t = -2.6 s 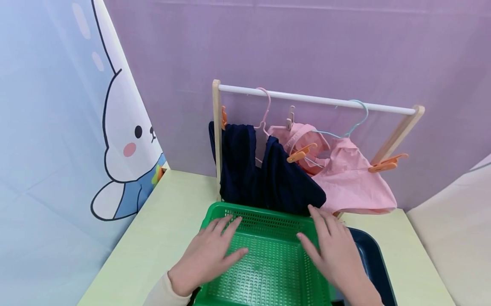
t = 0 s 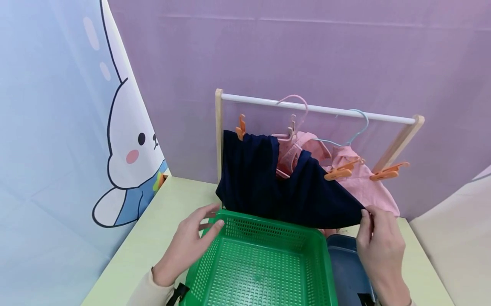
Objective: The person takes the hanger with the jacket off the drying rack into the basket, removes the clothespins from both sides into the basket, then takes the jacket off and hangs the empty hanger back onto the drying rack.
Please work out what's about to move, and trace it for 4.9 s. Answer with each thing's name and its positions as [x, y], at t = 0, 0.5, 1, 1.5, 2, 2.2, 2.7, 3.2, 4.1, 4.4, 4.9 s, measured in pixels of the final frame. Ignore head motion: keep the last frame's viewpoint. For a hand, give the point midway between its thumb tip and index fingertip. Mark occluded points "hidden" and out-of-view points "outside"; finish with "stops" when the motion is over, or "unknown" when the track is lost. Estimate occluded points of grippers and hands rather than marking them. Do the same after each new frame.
navy blue jacket: [282, 189] [287, 202] [280, 207] [269, 235] [265, 241] [265, 240] stops
pink wire hanger: [291, 141] [300, 169] [289, 191] [276, 229] [271, 244] [271, 242] [270, 240] stops
orange clothespin: [341, 171] [360, 195] [353, 211] [333, 246] [322, 259] [321, 257] [316, 254] [316, 254] [319, 250] [330, 241] [348, 233]
orange clothespin: [241, 128] [239, 153] [218, 184] [210, 228] [209, 243] [211, 241] stops
left hand: [220, 213] [208, 183] [199, 189] [188, 235] [188, 249] stops
right hand: [365, 210] [388, 227] [383, 238] [363, 273] [348, 290] [347, 289] [342, 285] [328, 255] [326, 251] [337, 244] [348, 237]

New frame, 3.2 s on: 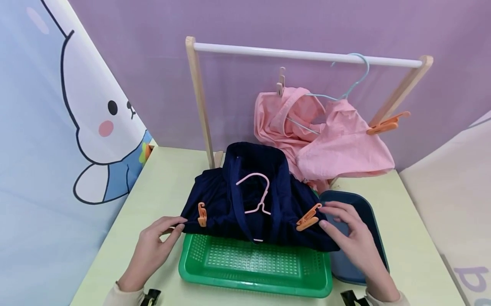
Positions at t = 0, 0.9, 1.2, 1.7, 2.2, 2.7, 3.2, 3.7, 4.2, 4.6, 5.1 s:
orange clothespin: [308, 218] [311, 216] [322, 207] [341, 197] [334, 202] [327, 219] stops
right hand: [320, 218] [319, 215] [329, 207] [341, 198] [333, 206] [335, 209] [330, 202] [294, 202] [240, 209] [207, 211] [200, 215]

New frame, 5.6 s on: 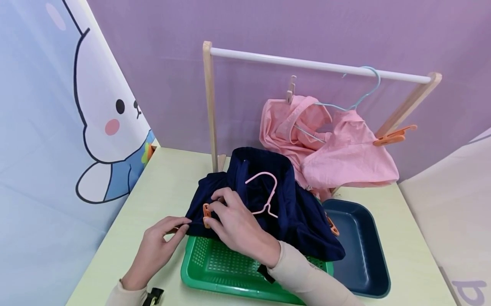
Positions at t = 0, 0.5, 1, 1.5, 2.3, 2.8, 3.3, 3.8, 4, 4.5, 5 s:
orange clothespin: [207, 215] [210, 212] [248, 210] [303, 201] [347, 209] [339, 222] stops
left hand: [187, 225] [187, 225] [188, 225] [188, 225] [188, 225] [188, 226] [188, 225] [187, 225] [187, 225] [189, 225] [197, 223]
right hand: [205, 217] [209, 216] [245, 217] [305, 208] [343, 214] [346, 217] [330, 214] [310, 231] [307, 238] [307, 238] [307, 234]

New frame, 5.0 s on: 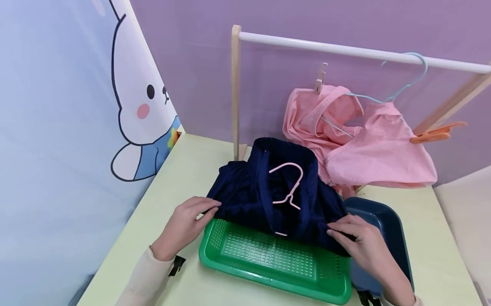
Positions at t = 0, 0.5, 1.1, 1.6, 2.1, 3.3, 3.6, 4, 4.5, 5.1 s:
navy blue jacket: [282, 197] [281, 195] [276, 190] [276, 189] [276, 189] [279, 192] [277, 192] stops
pink wire hanger: [288, 201] [290, 199] [282, 205] [282, 204] [277, 202] [244, 194] [252, 202] [276, 211] [289, 214] [313, 211]
left hand: [216, 209] [229, 207] [250, 205] [252, 204] [247, 201] [215, 192] [223, 198] [244, 206] [252, 210] [254, 212]
right hand: [326, 231] [330, 227] [320, 228] [310, 222] [318, 222] [344, 249] [355, 235] [330, 223] [297, 221] [328, 215]

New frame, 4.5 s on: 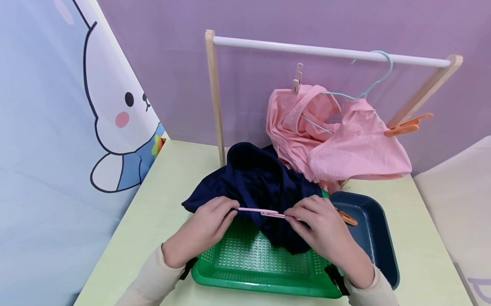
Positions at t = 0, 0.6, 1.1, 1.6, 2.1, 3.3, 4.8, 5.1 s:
pink wire hanger: [272, 213] [295, 208] [356, 211] [375, 209] [354, 182] [296, 112] [276, 105] [275, 105]
left hand: [238, 212] [239, 214] [256, 225] [261, 242] [241, 239] [199, 233] stops
right hand: [282, 219] [310, 211] [377, 211] [401, 210] [377, 184] [319, 110] [290, 103] [288, 111]

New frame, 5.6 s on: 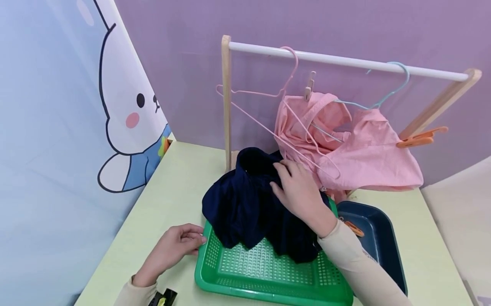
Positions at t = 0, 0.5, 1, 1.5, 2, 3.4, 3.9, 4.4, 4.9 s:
navy blue jacket: [263, 206] [263, 206] [267, 207] [269, 211] [268, 210] [268, 218] [265, 218] [271, 225] [272, 224]
right hand: [272, 173] [292, 179] [307, 216] [294, 266] [295, 243] [229, 185] [260, 224] [302, 275] [284, 268]

